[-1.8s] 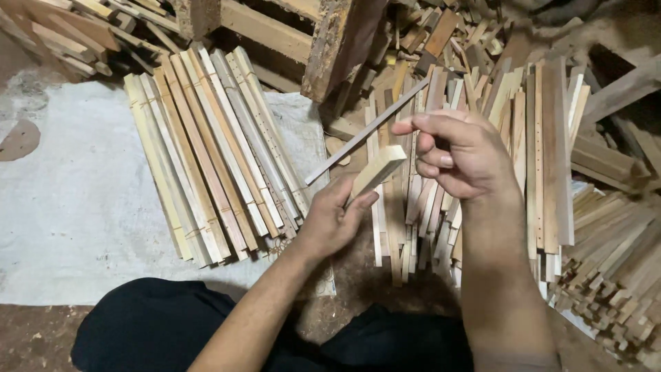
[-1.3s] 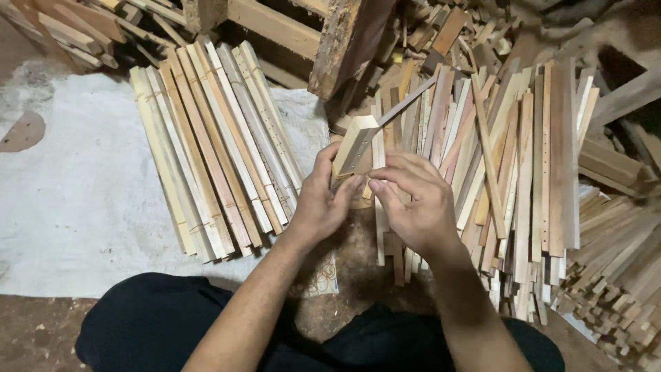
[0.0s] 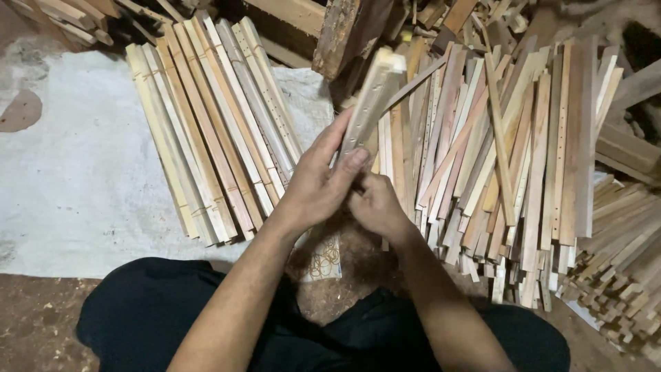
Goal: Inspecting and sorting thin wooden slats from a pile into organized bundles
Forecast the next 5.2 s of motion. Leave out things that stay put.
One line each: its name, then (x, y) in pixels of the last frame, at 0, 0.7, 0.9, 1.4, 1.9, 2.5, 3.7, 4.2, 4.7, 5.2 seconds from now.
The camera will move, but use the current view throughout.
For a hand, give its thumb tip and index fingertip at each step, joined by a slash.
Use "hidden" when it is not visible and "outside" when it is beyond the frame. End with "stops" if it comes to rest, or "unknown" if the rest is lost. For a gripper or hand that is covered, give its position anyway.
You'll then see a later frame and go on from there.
pair of pale yellow wooden slats: (353, 150) (321, 157) (320, 154) (335, 173) (327, 170) (328, 168) (346, 176) (358, 181) (364, 183) (362, 176)
left hand: (368, 154)/(359, 106) (334, 151)/(333, 138) (331, 146)/(334, 138) (367, 177)/(356, 139) (358, 168)/(351, 151) (353, 166)/(348, 147) (366, 186)/(370, 182) (388, 180)/(391, 165) (391, 179)/(387, 172) (383, 178)/(382, 172)
right hand: (338, 192)/(340, 195) (331, 236)/(330, 236) (326, 223)/(326, 217) (371, 149)/(361, 148) (366, 154)/(360, 154) (352, 169)/(354, 155) (404, 155)/(387, 147) (385, 152)/(368, 143) (397, 138)/(386, 150) (427, 144)/(432, 159)

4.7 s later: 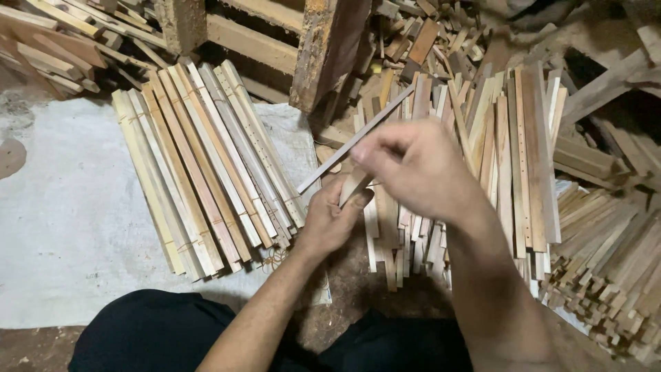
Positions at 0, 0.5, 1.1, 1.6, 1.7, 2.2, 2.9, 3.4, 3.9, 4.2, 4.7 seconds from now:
pair of pale yellow wooden slats: (345, 202) (342, 194) (334, 181) (275, 165) (255, 154) (214, 167) (215, 160) stops
pair of cream wooden slats: (369, 202) (369, 202) (369, 202) (369, 202) (369, 202) (369, 202) (369, 202) (383, 155) (388, 151) (383, 150) (397, 159)
left hand: (368, 196)/(364, 190) (360, 195)/(360, 190) (358, 179)/(347, 151) (265, 113)/(247, 83) (251, 139)/(237, 127) (230, 196)/(223, 191) (299, 197)/(300, 193) (348, 210)/(347, 208) (356, 214)/(352, 215) (348, 220)/(347, 223) (360, 216)/(355, 216)
right hand: (366, 157)/(357, 168) (399, 163)/(404, 176) (362, 205)/(362, 185) (298, 266)/(298, 250) (291, 249)/(293, 240) (236, 211)/(240, 202) (316, 210)/(312, 208) (374, 228)/(388, 226) (355, 231)/(358, 229) (374, 238)/(388, 240) (366, 229)/(371, 224)

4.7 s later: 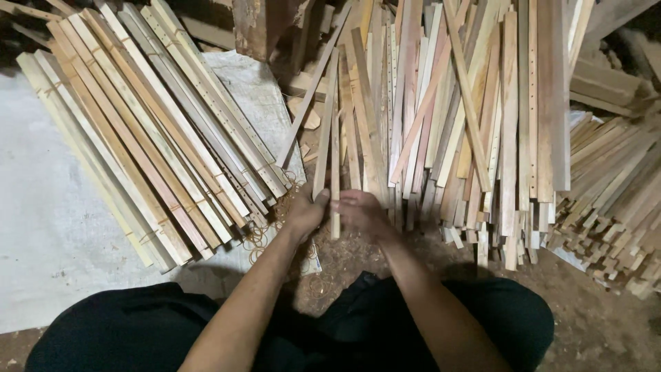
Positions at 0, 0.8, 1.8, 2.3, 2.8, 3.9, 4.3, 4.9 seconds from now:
pair of cream wooden slats: (329, 139) (350, 117) (316, 127) (336, 128) (376, 115) (232, 161) (220, 174) (248, 189)
left hand: (325, 191)/(323, 189) (323, 208)/(324, 198) (307, 180)/(308, 183) (320, 189)/(329, 201) (328, 215)/(330, 199) (240, 177)/(237, 161) (221, 153)/(215, 131) (254, 187)/(236, 130)
right hand: (333, 206)/(342, 196) (362, 142)/(373, 135) (299, 235)/(301, 241) (316, 190)/(311, 193) (348, 159)/(348, 158) (285, 251)/(287, 255) (275, 202)/(280, 199) (273, 155)/(276, 148)

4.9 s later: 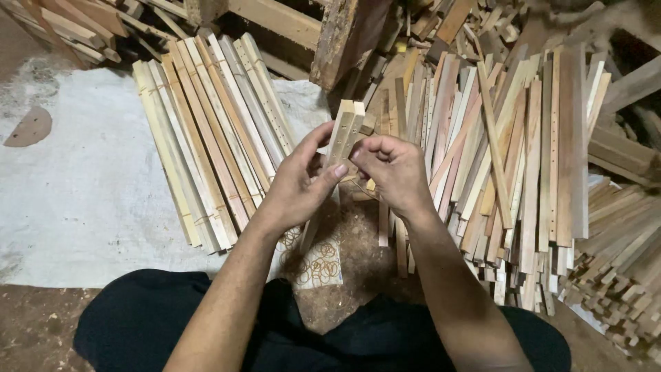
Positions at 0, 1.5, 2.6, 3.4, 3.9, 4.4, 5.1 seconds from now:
pair of cream wooden slats: (330, 174) (351, 173) (362, 149) (314, 169) (324, 170) (339, 183) (307, 173)
left hand: (342, 170)/(333, 126) (372, 187)/(370, 158) (342, 149)/(331, 117) (323, 154)/(330, 149) (333, 159)/(336, 147) (354, 174)/(363, 166) (318, 160)/(320, 147)
right hand: (353, 151)/(355, 147) (339, 205)/(341, 216) (348, 183)/(346, 179) (331, 251)/(326, 247) (350, 187)/(352, 181) (401, 142)/(387, 151) (391, 188)/(389, 199)

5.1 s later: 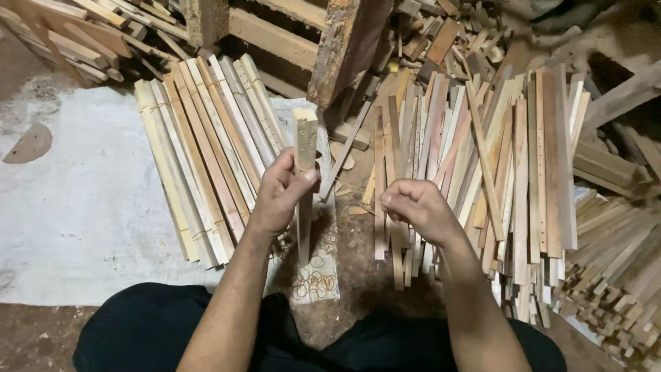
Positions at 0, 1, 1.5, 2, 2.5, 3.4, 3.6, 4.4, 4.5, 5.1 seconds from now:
pair of cream wooden slats: (305, 184) (327, 186) (331, 180) (262, 129) (241, 156) (232, 144) stops
pair of reddish-brown wooden slats: (387, 186) (387, 186) (387, 186) (387, 186) (387, 186) (398, 173) (405, 175) (404, 176) (401, 176) (398, 177)
left hand: (315, 171)/(316, 159) (346, 177)/(342, 157) (342, 179)/(340, 173) (286, 179)/(279, 172) (252, 197)/(254, 190) (361, 213)/(357, 205) (367, 221)/(366, 218) (375, 216)/(368, 225) (379, 221)/(374, 231) (381, 220)/(384, 224)
right hand: (385, 198)/(383, 208) (321, 232)/(318, 226) (332, 226)/(330, 224) (291, 227)/(291, 218) (257, 216)/(258, 196) (383, 232)/(388, 227) (396, 240)/(394, 245) (399, 255)/(410, 257) (402, 257)/(409, 260) (382, 222)/(381, 227)

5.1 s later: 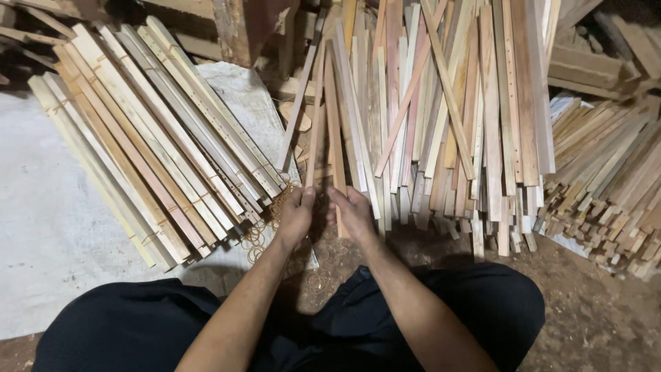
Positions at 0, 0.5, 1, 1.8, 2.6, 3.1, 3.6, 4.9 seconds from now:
pair of reddish-brown wooden slats: (326, 139) (317, 137) (312, 120) (223, 169) (195, 184) (204, 188) (210, 197) (221, 177)
left hand: (322, 189)/(330, 192) (296, 200)/(301, 185) (298, 191)/(306, 180) (244, 179)/(237, 175) (218, 169)/(211, 150) (224, 174)/(207, 137) (234, 186)/(232, 179) (255, 179)/(204, 122)
right hand: (331, 189)/(332, 194) (319, 197)/(314, 192) (301, 223)/(303, 198) (282, 237)/(284, 224) (283, 227)/(275, 222) (261, 152)/(263, 144) (282, 102)/(268, 119) (285, 176)/(264, 175)

